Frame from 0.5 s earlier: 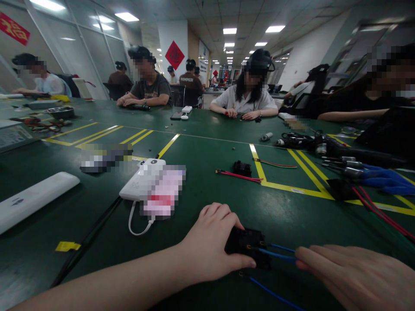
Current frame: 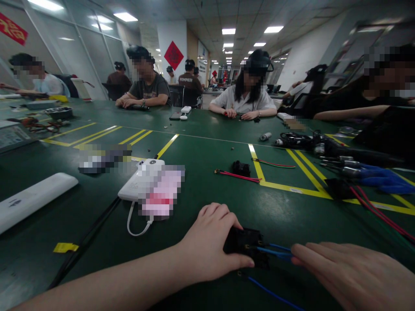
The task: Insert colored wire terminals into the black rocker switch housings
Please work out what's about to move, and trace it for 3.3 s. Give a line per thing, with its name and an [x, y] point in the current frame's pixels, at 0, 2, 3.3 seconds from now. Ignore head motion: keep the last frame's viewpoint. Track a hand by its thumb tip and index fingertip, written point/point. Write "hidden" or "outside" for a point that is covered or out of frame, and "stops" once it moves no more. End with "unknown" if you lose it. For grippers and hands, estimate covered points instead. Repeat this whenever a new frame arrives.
blue wire with brass terminal: [283, 255] [277, 296] [277, 296]
right hand: [298, 262]/[277, 249] [308, 247]/[286, 244] unknown

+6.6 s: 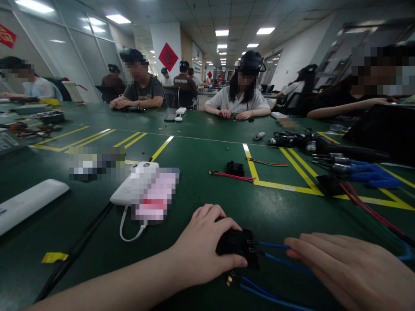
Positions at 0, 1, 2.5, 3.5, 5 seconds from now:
right hand: [309, 256]/[277, 251] [317, 255]/[276, 248] [315, 255]/[276, 249] [304, 248]/[279, 252] [311, 261]/[283, 258]

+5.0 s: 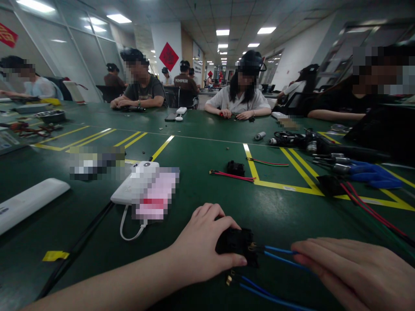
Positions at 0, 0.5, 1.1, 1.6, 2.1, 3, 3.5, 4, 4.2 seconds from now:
blue wire with brass terminal: [287, 251] [280, 270] [271, 295] stops

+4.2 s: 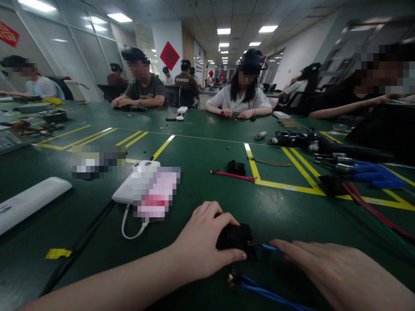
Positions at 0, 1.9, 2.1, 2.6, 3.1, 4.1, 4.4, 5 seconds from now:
right hand: [316, 260]/[268, 247] [318, 259]/[272, 246] [316, 258]/[271, 246] [322, 263]/[274, 248] [321, 258]/[276, 249] [302, 248]/[271, 252] [322, 262]/[275, 248] [320, 261]/[274, 248]

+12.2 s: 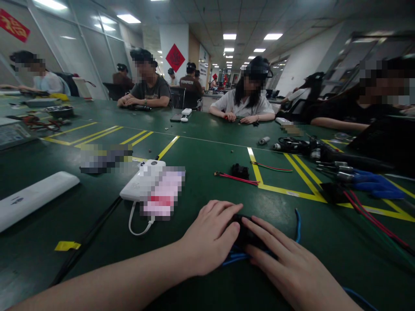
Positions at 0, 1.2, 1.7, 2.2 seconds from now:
black rocker switch housing with blue lead: [245, 235] [239, 174] stops
black rocker switch housing with red and green leads: [333, 193] [335, 194] [239, 247] [239, 250]
left hand: [238, 220]/[243, 207] [231, 212]/[231, 203] [265, 262]/[246, 216] [259, 287]/[244, 245]
right hand: [263, 252]/[243, 249] [355, 206]/[350, 216] [294, 273]/[270, 269] [284, 255]/[275, 274]

